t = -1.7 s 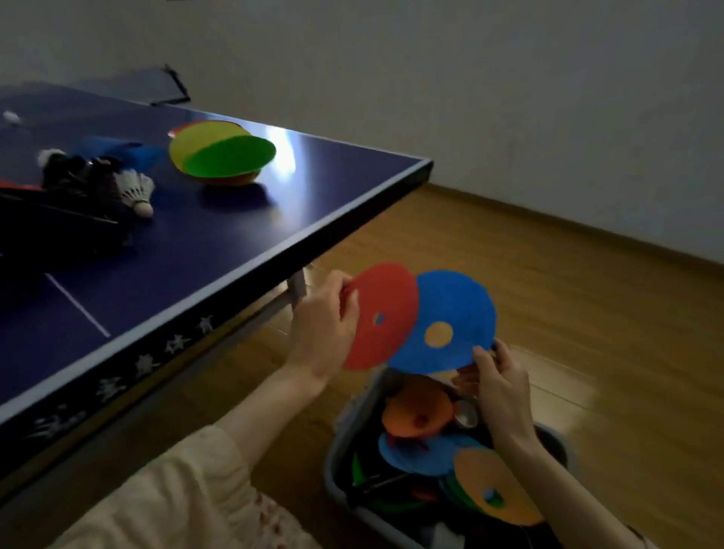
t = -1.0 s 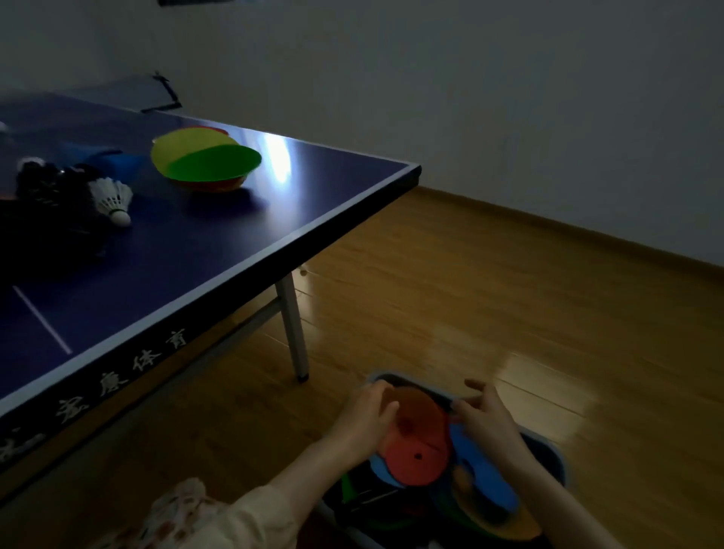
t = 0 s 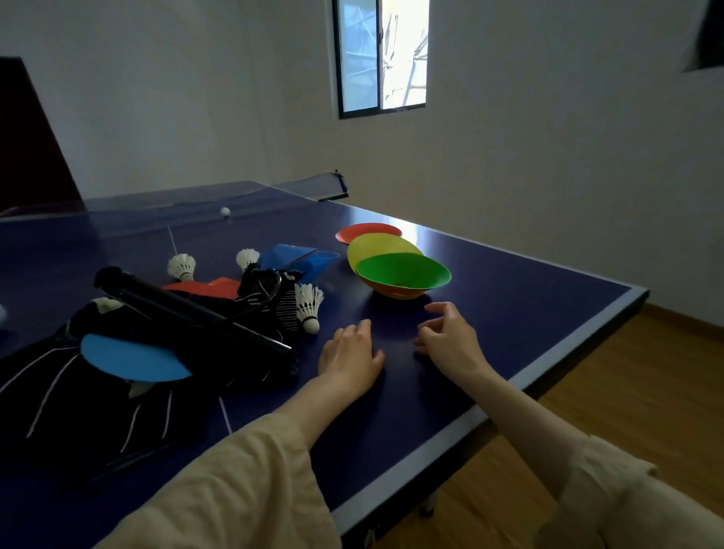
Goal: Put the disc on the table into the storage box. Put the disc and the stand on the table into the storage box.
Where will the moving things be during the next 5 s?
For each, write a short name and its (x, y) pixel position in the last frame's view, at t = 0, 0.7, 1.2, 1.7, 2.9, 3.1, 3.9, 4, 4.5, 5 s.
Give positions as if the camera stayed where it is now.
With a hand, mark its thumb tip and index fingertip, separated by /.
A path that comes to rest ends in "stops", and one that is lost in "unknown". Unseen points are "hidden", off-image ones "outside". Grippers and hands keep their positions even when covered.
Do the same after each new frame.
green saucer cone: (403, 272) (396, 292) (439, 338) (667, 501) outside stops
red saucer cone: (399, 291) (414, 284) (427, 278) outside outside stops
yellow saucer cone: (381, 246) (381, 246) (381, 246) (381, 246) (381, 246) (381, 246) (381, 246) (381, 246) (380, 262) (374, 288)
left hand: (381, 346)/(365, 319) (361, 321)/(353, 280) (390, 394)/(406, 377) outside outside outside (360, 353)/(344, 336) (352, 338)/(335, 320) (340, 331)/(314, 305) (331, 337)/(319, 313)
right hand: (424, 330)/(426, 308) (423, 303)/(415, 315) (492, 357)/(501, 335) outside outside (659, 519)/(643, 499) (408, 325)/(410, 299) (401, 313)/(407, 284) (397, 297)/(398, 281) (404, 330)/(400, 308)

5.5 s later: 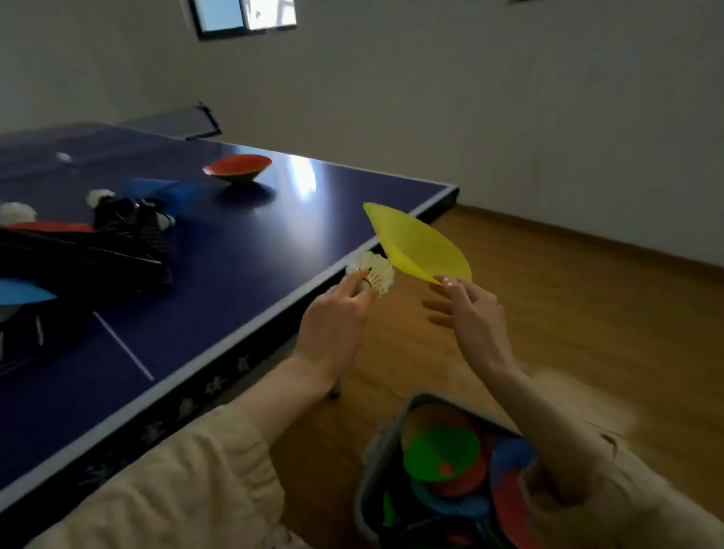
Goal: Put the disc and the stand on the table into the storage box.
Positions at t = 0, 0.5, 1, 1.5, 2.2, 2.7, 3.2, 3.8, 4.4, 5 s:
yellow saucer cone: (417, 246) (567, 459) outside stops
white shuttlecock: (371, 274) (504, 486) hidden hidden hidden hidden hidden hidden hidden hidden
black air pump with hose: (79, 258) (79, 258) (79, 258) (79, 258) (79, 258) (64, 252) (74, 228) (189, 104) (223, 130) (227, 128)
left hand: (354, 316)/(368, 307) (477, 501)/(520, 475) (442, 481)/(470, 464) (421, 437)/(445, 416) (84, 303)/(93, 274) (77, 314)/(17, 282) (47, 325)/(17, 294) (75, 324)/(25, 281) outside (66, 297)/(77, 287)
right hand: (448, 279)/(430, 279) (595, 491)/(586, 500) (589, 532)/outside (499, 429)/(490, 436) (175, 290)/(173, 266) (110, 290)/(136, 257) (116, 284)/(133, 287) (206, 213)/(211, 212) (248, 221)/(252, 224) (255, 222)/(255, 222)

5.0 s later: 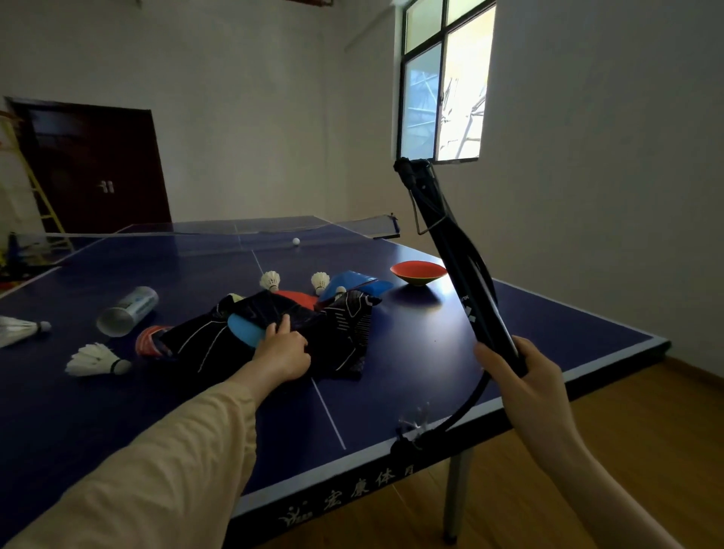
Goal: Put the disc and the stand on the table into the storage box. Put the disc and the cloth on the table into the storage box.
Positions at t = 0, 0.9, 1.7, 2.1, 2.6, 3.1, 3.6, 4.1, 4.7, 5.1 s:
black air pump with hose: (462, 266) (581, 332) outside outside outside hidden hidden hidden hidden hidden
plain black cloth pad: (275, 310) (495, 396) outside outside outside outside hidden hidden hidden hidden
light blue flat disc: (246, 331) (246, 331) (246, 331) (246, 331) (246, 331) (246, 331) (246, 331) (246, 331) (273, 330) (278, 333)
left hand: (302, 354)/(306, 347) (473, 360)/(492, 359) outside outside outside outside outside (367, 362)/(380, 352) (280, 377)/(269, 344) (272, 367)/(266, 342)
right hand: (478, 350)/(476, 348) (681, 522)/(678, 488) outside outside outside outside outside (425, 375)/(437, 357) (335, 366)/(342, 362) (370, 356)/(360, 371)

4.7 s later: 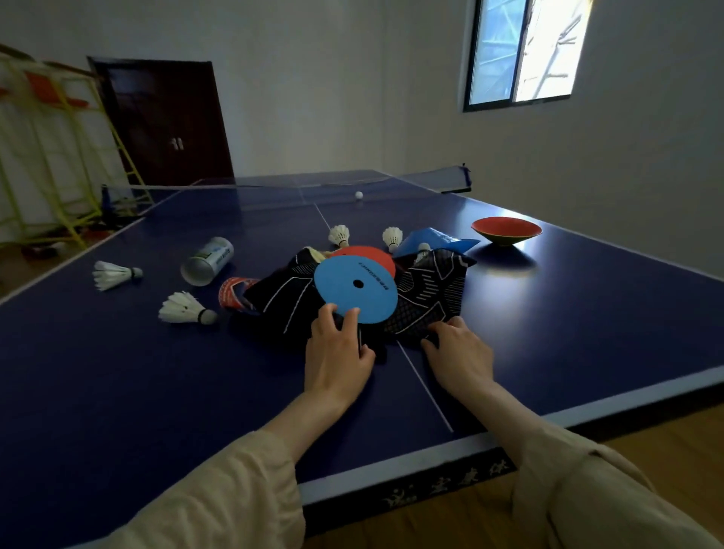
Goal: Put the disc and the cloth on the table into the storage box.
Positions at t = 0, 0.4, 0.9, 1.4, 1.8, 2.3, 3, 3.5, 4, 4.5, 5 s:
light blue flat disc: (356, 289) (363, 293) (408, 300) (526, 327) (712, 443) outside outside stops
black patterned cloth sleeve: (430, 294) (451, 303) (558, 334) (708, 368) outside outside outside outside outside hidden hidden
white shuttlecock: hidden hidden (545, 384) (705, 475) (524, 528) stops
black cloth sleeve with white stripes: (283, 300) (283, 300) (283, 300) (283, 300) (283, 300) (283, 300) (283, 300) (283, 300) (283, 300) (283, 300) (299, 296)
left hand: (366, 341)/(354, 304) (359, 330)/(351, 302) (387, 319)/(385, 311) (512, 351)/(512, 340) (696, 464)/(706, 460) outside outside outside outside (658, 438)/(670, 427) (330, 324)/(316, 294)
right hand: (426, 333)/(431, 329) (472, 326)/(459, 342) (608, 352)/(603, 359) outside outside outside outside outside outside outside (417, 357)/(423, 338)

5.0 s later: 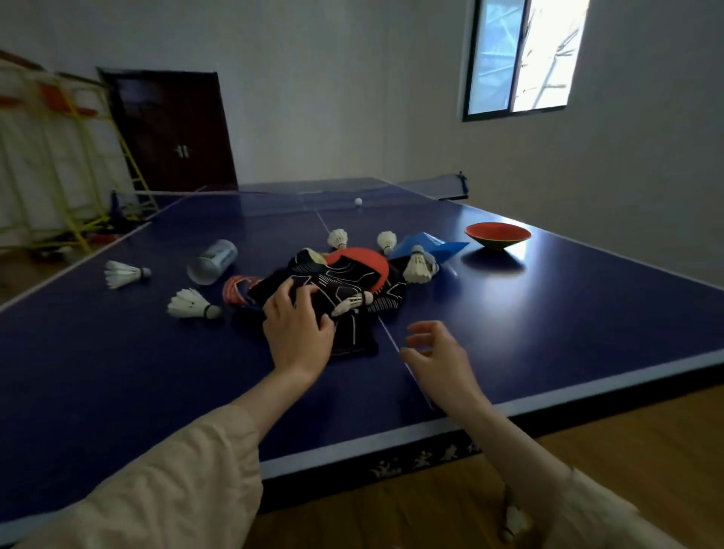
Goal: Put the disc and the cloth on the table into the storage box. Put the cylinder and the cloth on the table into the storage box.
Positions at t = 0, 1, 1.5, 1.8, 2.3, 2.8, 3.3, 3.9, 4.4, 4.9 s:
white shuttlecock: (352, 303) (359, 308) (444, 350) outside outside outside outside stops
black cloth sleeve with white stripes: (296, 292) (308, 298) (394, 298) (644, 376) outside outside outside stops
red and blue shuttlecock tube: (240, 291) (240, 291) (240, 291) (240, 291) (240, 291) (240, 291) (240, 291) (240, 291) (240, 291) (259, 289)
left hand: (324, 315)/(311, 288) (298, 308)/(293, 303) (371, 280)/(376, 276) (563, 307)/(565, 300) outside outside outside (636, 530)/(635, 488) (365, 317)/(361, 287) (305, 322)/(276, 292)
right hand: (403, 346)/(408, 329) (346, 312)/(356, 309) (439, 365)/(452, 358) (673, 474)/(665, 444) outside outside outside (681, 532)/(670, 517) (436, 357)/(438, 339) (356, 328)/(371, 313)

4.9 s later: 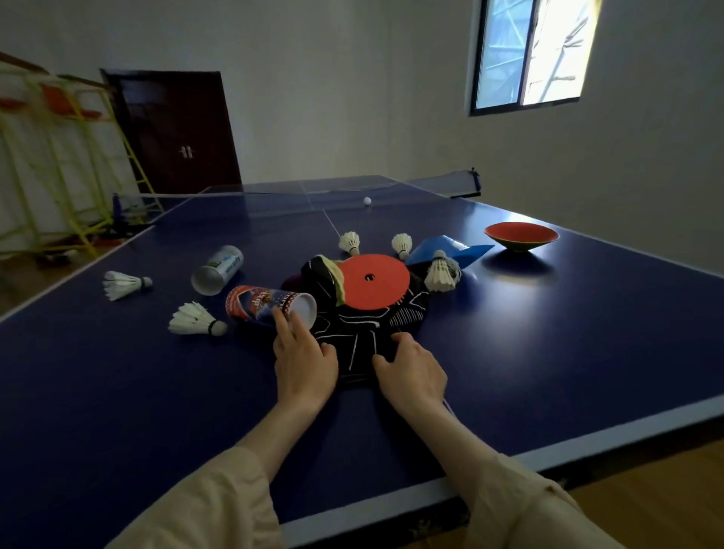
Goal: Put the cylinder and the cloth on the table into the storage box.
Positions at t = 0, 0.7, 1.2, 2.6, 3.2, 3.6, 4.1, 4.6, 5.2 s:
red and blue shuttlecock tube: (271, 307) (296, 309) (610, 325) outside outside hidden hidden hidden hidden
black cloth sleeve with white lines: (356, 349) (419, 369) outside outside hidden hidden hidden hidden hidden
black patterned cloth sleeve: (398, 311) (398, 311) (398, 311) (398, 311) (398, 311) (398, 311) (398, 311) (408, 329) (401, 353)
red flat disc: (371, 281) (371, 281) (371, 281) (371, 281) (371, 281) (371, 281) (371, 281) (371, 281) (377, 299)
left hand: (323, 342)/(290, 308) (330, 358)/(281, 301) (678, 438)/(628, 315) outside outside (446, 360)/(453, 328) (360, 337)/(346, 308) (330, 318)/(326, 307) (376, 329)/(346, 292)
right hand: (381, 349)/(397, 331) (464, 325)/(444, 342) outside outside outside (529, 373)/(529, 360) (420, 329)/(433, 313) (426, 332)/(423, 337) (423, 323)/(414, 327)

